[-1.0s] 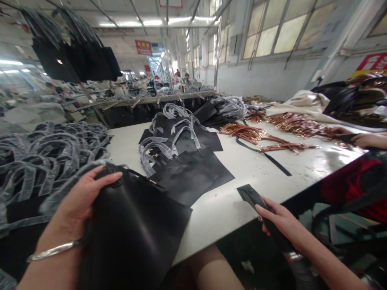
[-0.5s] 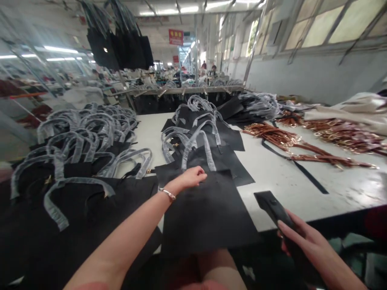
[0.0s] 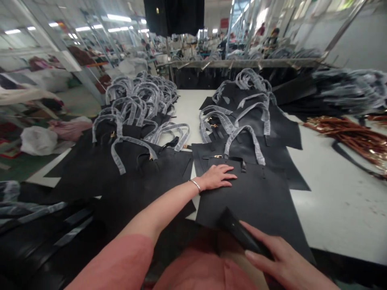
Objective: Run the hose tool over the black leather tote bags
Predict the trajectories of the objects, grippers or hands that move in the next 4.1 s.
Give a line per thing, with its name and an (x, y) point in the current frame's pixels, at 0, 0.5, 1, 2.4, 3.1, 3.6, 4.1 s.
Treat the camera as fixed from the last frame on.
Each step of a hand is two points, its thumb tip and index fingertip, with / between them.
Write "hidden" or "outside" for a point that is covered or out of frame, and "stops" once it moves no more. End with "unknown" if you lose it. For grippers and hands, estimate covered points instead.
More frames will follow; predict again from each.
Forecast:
black hose tool: (247, 238) (215, 235) (296, 211) (270, 205) (262, 191) (240, 197) (225, 184)
black leather tote bag: (248, 205) (248, 205) (242, 214) (242, 215) (238, 212) stops
left hand: (231, 186)/(235, 178) (232, 185)/(235, 176) (231, 191)/(236, 182) (245, 208)/(250, 195) (240, 209)/(243, 202) (240, 218)/(242, 216) unknown
right hand: (248, 252)/(239, 223) (214, 245)/(210, 217) (282, 199)/(278, 193) (260, 194)/(257, 186) (250, 183)/(249, 175) (229, 190)/(226, 183) (214, 175)/(212, 172)

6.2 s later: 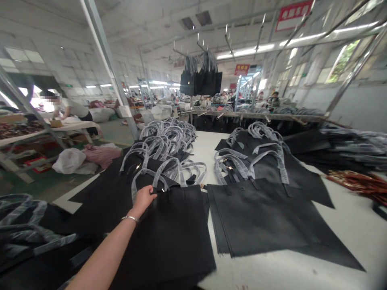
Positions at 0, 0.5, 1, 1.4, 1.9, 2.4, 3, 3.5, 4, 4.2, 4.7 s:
black hose tool: hidden hidden hidden (313, 282) (295, 259) (291, 257) (289, 265) (262, 259) (238, 249) (254, 240) (259, 254)
black leather tote bag: (166, 238) (176, 221) stops
black leather tote bag: (254, 219) (258, 219) (303, 258) outside (291, 282) stops
left hand: (154, 195)/(152, 194) (222, 190)/(217, 185) (247, 231)/(240, 218) (267, 282)/(276, 265) outside/(285, 282) outside/(285, 285) outside outside outside outside outside

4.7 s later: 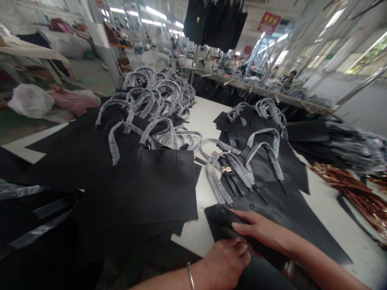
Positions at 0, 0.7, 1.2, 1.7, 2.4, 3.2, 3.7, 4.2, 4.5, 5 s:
black hose tool: (243, 229) (253, 235) (293, 232) (296, 235) (301, 229) (305, 224) (320, 225) outside outside (344, 289)
black leather tote bag: (265, 254) (265, 254) (265, 254) (265, 254) (265, 254) (265, 254) (265, 254) (265, 254) (265, 254) (262, 246)
left hand: (246, 269)/(248, 258) (244, 271)/(245, 262) (251, 249)/(252, 232) (255, 252)/(258, 234) (252, 243)/(253, 228) (251, 242)/(253, 224) (251, 235)/(253, 219) (249, 218)/(251, 206) (247, 218)/(249, 205) (243, 206)/(235, 186)
right hand: (231, 224)/(222, 215) (239, 225)/(231, 211) (278, 213)/(272, 205) (282, 213)/(275, 210) (288, 209)/(280, 206) (292, 205)/(285, 202) (310, 208)/(302, 203) outside outside/(361, 281) (344, 277)/(334, 262)

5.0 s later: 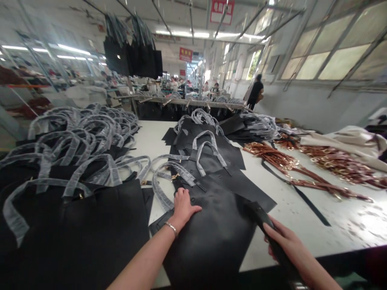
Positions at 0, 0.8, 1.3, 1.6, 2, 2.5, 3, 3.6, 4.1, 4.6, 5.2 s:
black hose tool: (268, 230) (236, 224) (224, 225) (211, 231) (217, 231) (229, 233) (227, 230) (230, 232) (229, 237) (229, 238) (229, 241)
black leather tote bag: (210, 235) (208, 243) (206, 245) (209, 254) (209, 256) (214, 260) (214, 260) (215, 262) stops
left hand: (200, 207)/(189, 192) (184, 188)/(189, 189) (190, 210)/(189, 214) (192, 216)/(195, 218) (195, 218)/(199, 219) (198, 226)/(201, 223) (200, 227)/(202, 223) (204, 229)/(207, 227) (202, 226)/(209, 228) stops
right hand: (262, 222)/(263, 213) (233, 224)/(233, 210) (219, 225)/(218, 211) (212, 233)/(208, 216) (215, 230)/(212, 214) (228, 232)/(226, 215) (225, 231)/(223, 214) (227, 230)/(226, 214) (229, 240)/(228, 223) (229, 241)/(228, 223) (230, 247)/(227, 226)

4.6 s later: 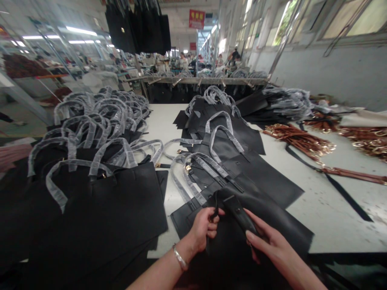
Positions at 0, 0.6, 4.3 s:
black hose tool: (245, 225) (246, 227) (282, 249)
black leather tote bag: (229, 246) (229, 246) (240, 255)
left hand: (216, 210)/(221, 213) (217, 210)/(222, 212) (205, 214)/(213, 211)
right hand: (246, 228)/(243, 209) (247, 235)/(243, 213) (283, 255)/(274, 231)

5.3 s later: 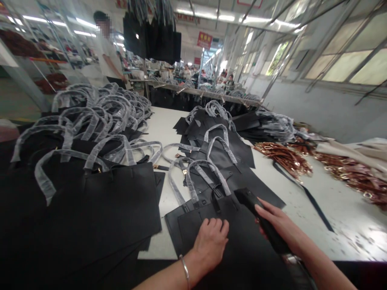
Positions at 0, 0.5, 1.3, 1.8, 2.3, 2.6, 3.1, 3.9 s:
black hose tool: (261, 217) (257, 226) (267, 205) (260, 199) (261, 229) (254, 215) (231, 242) (207, 238)
left hand: (226, 239)/(226, 227) (232, 238)/(234, 224) (231, 237)/(235, 224) (230, 236)/(234, 223) (230, 237)/(235, 223) (230, 238)/(233, 226) (213, 258)/(218, 254) (213, 263)/(214, 257)
right hand: (251, 207)/(250, 199) (248, 212)/(245, 205) (257, 192)/(254, 189) (253, 184)/(250, 184) (252, 215)/(246, 209) (245, 204)/(242, 196) (221, 233)/(214, 222) (202, 239)/(196, 220)

